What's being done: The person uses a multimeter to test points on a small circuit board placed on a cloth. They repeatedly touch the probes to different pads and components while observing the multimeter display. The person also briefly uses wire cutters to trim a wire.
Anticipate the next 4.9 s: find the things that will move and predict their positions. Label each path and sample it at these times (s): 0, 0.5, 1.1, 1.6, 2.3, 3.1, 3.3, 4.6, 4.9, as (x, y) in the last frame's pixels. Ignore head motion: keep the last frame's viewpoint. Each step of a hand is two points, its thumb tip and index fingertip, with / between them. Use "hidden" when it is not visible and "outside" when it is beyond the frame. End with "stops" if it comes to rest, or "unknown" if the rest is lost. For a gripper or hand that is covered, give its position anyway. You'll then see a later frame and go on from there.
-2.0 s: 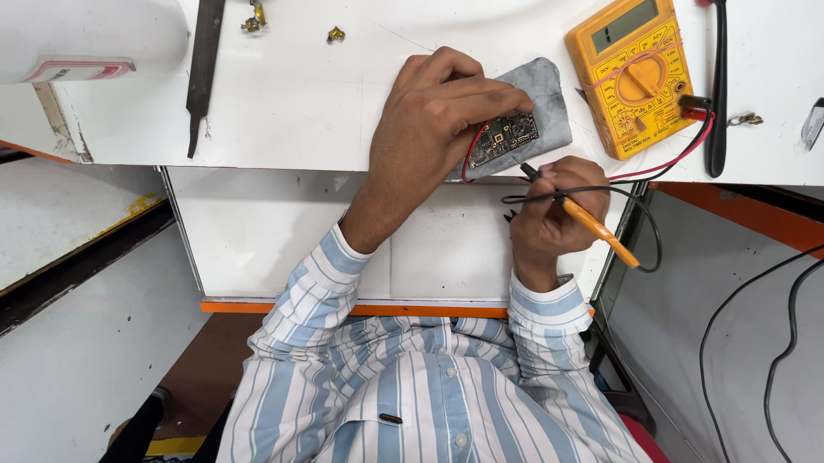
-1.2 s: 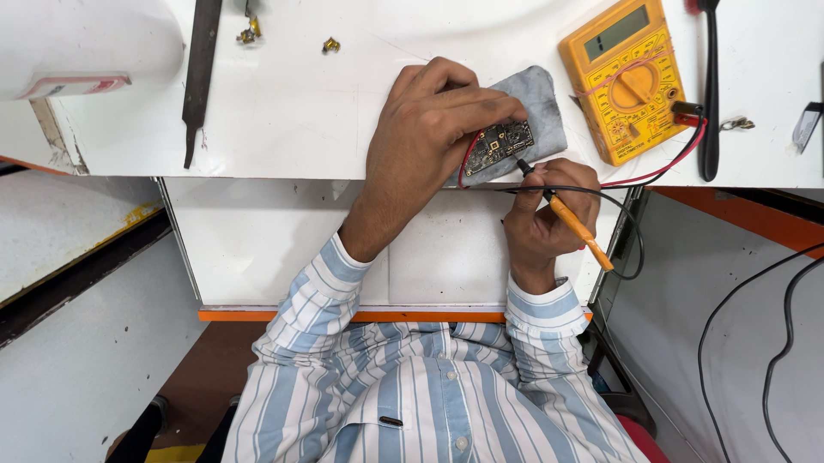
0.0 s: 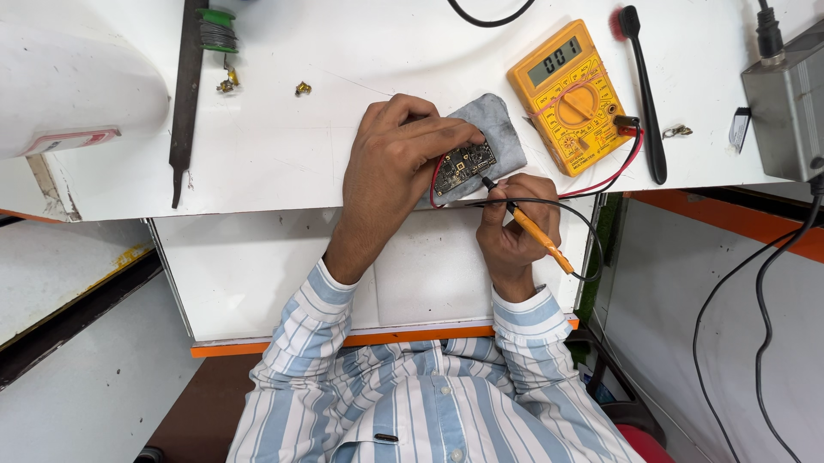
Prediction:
orange test probe with black lead: (528, 225) (527, 222) (597, 259) (609, 110) (625, 96) (642, 202) (626, 250) (552, 208) (559, 208)
red multimeter lead wire: (433, 193) (432, 193) (430, 188) (479, 176) (485, 174) (448, 174) (443, 175) (443, 188) (443, 189)
left hand: (465, 158)/(473, 134) (464, 155)/(474, 131) (455, 139)/(473, 124) (508, 113)/(538, 68) (514, 104)/(546, 54) (472, 100)/(481, 93) (461, 111)/(477, 96) (457, 131)/(476, 113) (459, 132)/(477, 114)
right hand: (491, 187)/(504, 189) (490, 183)/(502, 186) (579, 223)/(598, 203) (571, 86)/(594, 90) (612, 90)/(593, 63) (613, 167)/(605, 163) (586, 254)/(557, 255) (518, 172)/(521, 172) (519, 173)/(523, 173)

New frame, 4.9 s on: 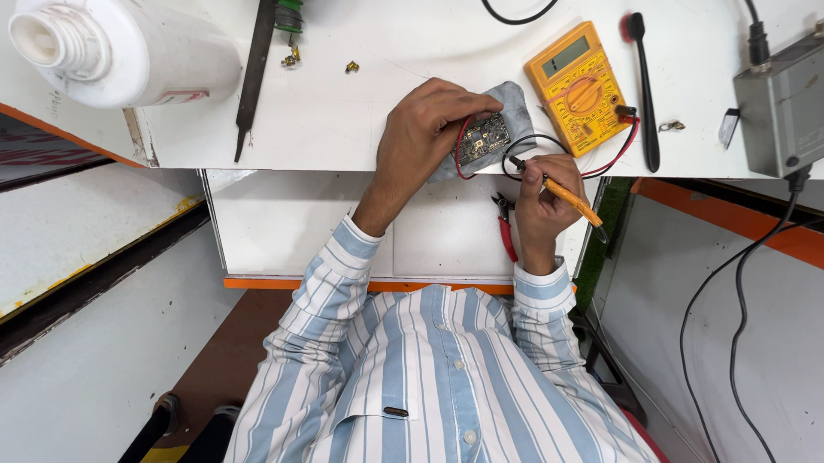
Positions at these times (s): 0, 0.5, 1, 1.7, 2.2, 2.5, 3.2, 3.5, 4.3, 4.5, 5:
orange test probe with black lead: (563, 193) (557, 192) (557, 189) (553, 188) (551, 187) (551, 187) (550, 189) (549, 191) (548, 192) (547, 191) (537, 188)
right hand: (530, 158)/(533, 158) (526, 156)/(532, 157) (526, 157)/(531, 159) (519, 159)/(525, 160) (519, 158)/(524, 158) (519, 158)/(524, 160) (519, 159)/(525, 161) (519, 161)/(524, 163) (518, 160)/(524, 162) (517, 158)/(524, 161) (512, 146)/(517, 152)

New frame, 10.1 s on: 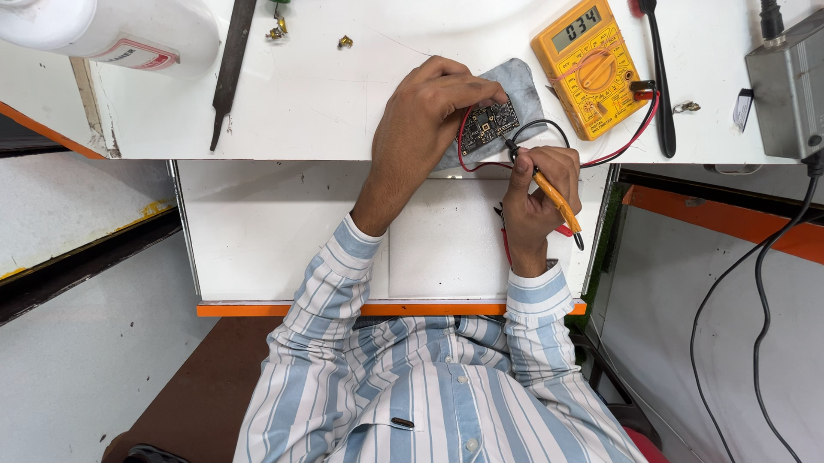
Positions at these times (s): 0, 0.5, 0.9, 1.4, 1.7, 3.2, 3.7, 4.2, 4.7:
left hand: (485, 109)/(499, 91) (484, 110)/(499, 92) (484, 110)/(499, 91) (485, 109)/(499, 91) (486, 111)/(500, 90) (486, 109)/(500, 92) (486, 97)/(502, 78) (490, 96)/(487, 74) (481, 84)/(486, 61)
right hand: (519, 153)/(523, 155) (519, 153)/(523, 155) (520, 154)/(524, 156) (520, 154)/(524, 156) (527, 151)/(533, 149) (527, 151)/(535, 148) (533, 157)/(543, 151) stops

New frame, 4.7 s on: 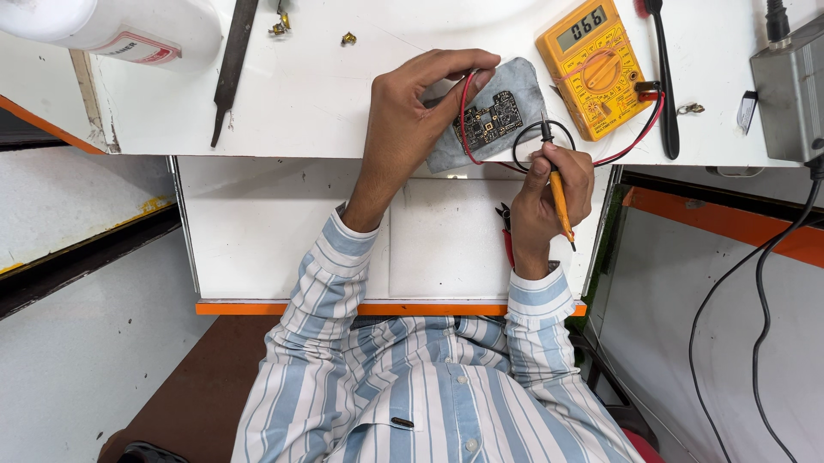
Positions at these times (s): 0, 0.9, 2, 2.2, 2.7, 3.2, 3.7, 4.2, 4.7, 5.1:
orange test probe with black lead: (558, 186) (640, 94) (636, 92) (642, 91) (683, 119) (597, 180) (588, 183) (584, 183) (577, 183) (564, 180)
left hand: (484, 84)/(490, 61) (491, 80)/(490, 66) (490, 84)/(486, 71) (489, 84)/(488, 70) (490, 85)/(487, 69) (493, 106)/(506, 91) (492, 114)/(507, 94) stops
right hand: (536, 156)/(548, 148) (603, 82)/(612, 63) (579, 69)/(620, 58) (590, 76)/(626, 57) (664, 89)/(671, 77) (575, 157)/(574, 136) (562, 155)/(563, 139) (557, 155)/(559, 141) (543, 154)/(545, 145) (527, 151)/(529, 147)

